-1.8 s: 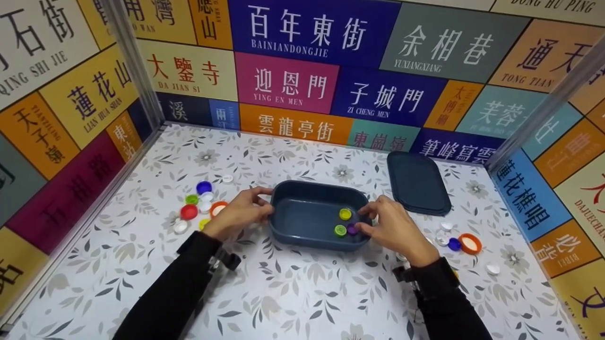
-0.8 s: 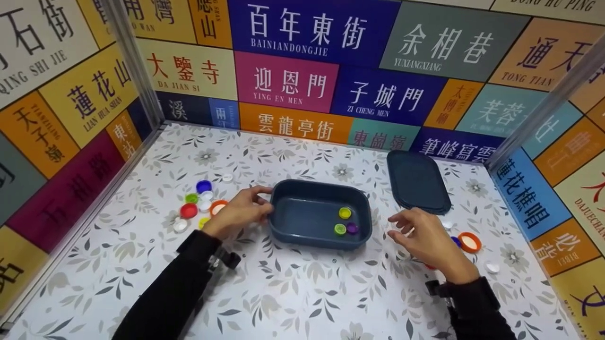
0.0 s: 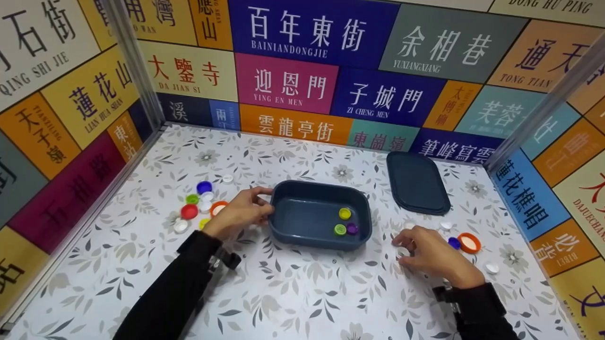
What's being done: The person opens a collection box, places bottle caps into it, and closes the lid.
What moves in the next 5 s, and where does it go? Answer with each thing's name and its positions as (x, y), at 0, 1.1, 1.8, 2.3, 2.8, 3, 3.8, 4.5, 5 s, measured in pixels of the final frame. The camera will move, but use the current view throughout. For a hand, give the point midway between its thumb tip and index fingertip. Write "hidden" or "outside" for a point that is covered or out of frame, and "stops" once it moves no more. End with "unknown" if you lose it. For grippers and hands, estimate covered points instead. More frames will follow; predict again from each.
small white bottle cap: (404, 251) (398, 236) (360, 218) (343, 225) (332, 233) (336, 238) stops
right hand: (402, 250) (397, 234) (362, 216) (344, 222) (337, 223) (340, 223) (366, 219) (403, 226) (421, 239)

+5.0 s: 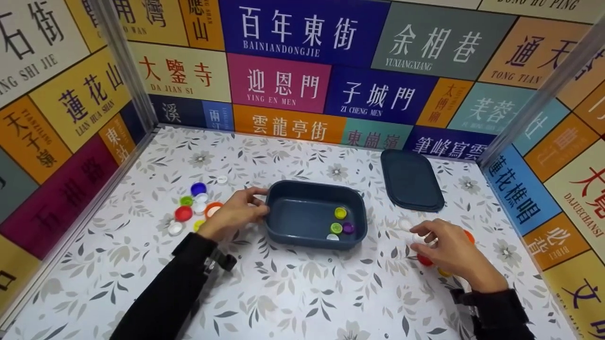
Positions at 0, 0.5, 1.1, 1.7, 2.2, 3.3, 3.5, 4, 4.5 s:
larger white bottle cap: (419, 239) (419, 239) (421, 243) (413, 237) (400, 223) (326, 219) (321, 222) stops
right hand: (415, 236) (422, 243) (419, 246) (417, 237) (406, 224) (330, 214) (325, 218) (327, 217) (342, 215)

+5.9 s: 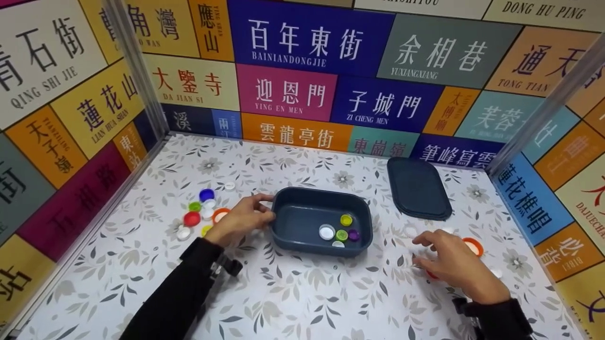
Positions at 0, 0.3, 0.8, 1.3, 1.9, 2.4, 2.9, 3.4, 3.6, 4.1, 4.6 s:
red bottle cap: (433, 273) (432, 267) (428, 259) (389, 222) (357, 215) (344, 217) (339, 218) (334, 222) stops
right hand: (418, 249) (427, 260) (425, 256) (388, 219) (358, 211) (343, 214) (339, 214) (341, 213) (342, 213) (352, 215) (392, 214)

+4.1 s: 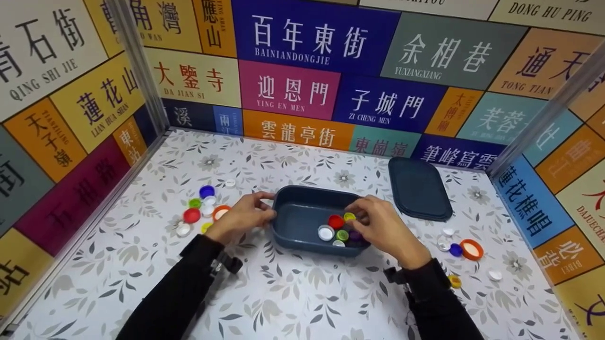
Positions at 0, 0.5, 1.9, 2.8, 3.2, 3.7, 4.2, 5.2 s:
large orange cap with white liner: (472, 249) (472, 249) (471, 249) (462, 231) (421, 214) (368, 210) (332, 219) (307, 231)
right hand: (353, 214) (393, 214) (472, 244) (464, 226) (422, 212) (372, 208) (337, 215) (327, 219)

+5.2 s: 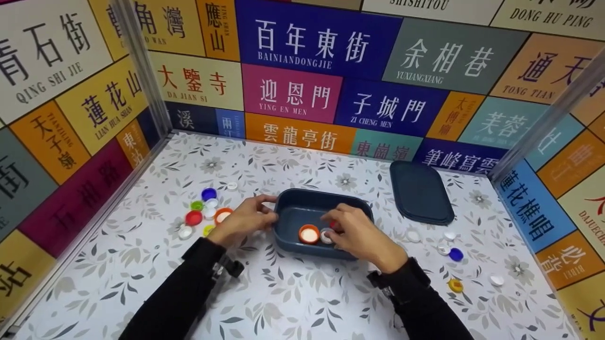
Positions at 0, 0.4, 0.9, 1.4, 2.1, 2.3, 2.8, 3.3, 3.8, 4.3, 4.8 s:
small white bottle cap: (443, 248) (443, 248) (443, 248) (443, 248) (443, 248) (443, 248) (442, 246) (436, 240) (406, 221) (362, 206) (330, 215)
right hand: (329, 222) (344, 223) (376, 220) (416, 223) (453, 237) (448, 241) (445, 244) (439, 238) (409, 218) (367, 204) (335, 211)

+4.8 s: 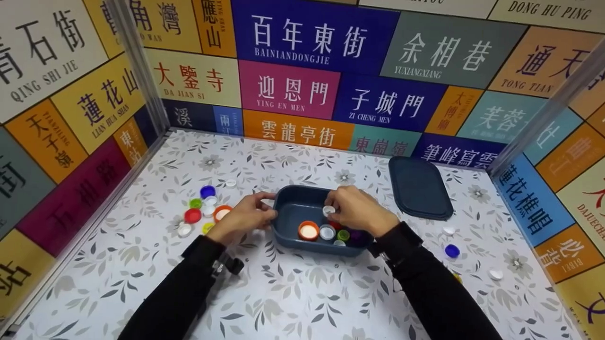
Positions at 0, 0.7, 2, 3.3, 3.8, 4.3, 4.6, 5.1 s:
blue bottle cap: (452, 251) (452, 251) (452, 251) (452, 251) (448, 247) (440, 241) (423, 229) (371, 206)
right hand: (334, 207) (331, 211) (404, 217) (450, 239) (447, 245) (440, 237) (424, 225) (372, 202)

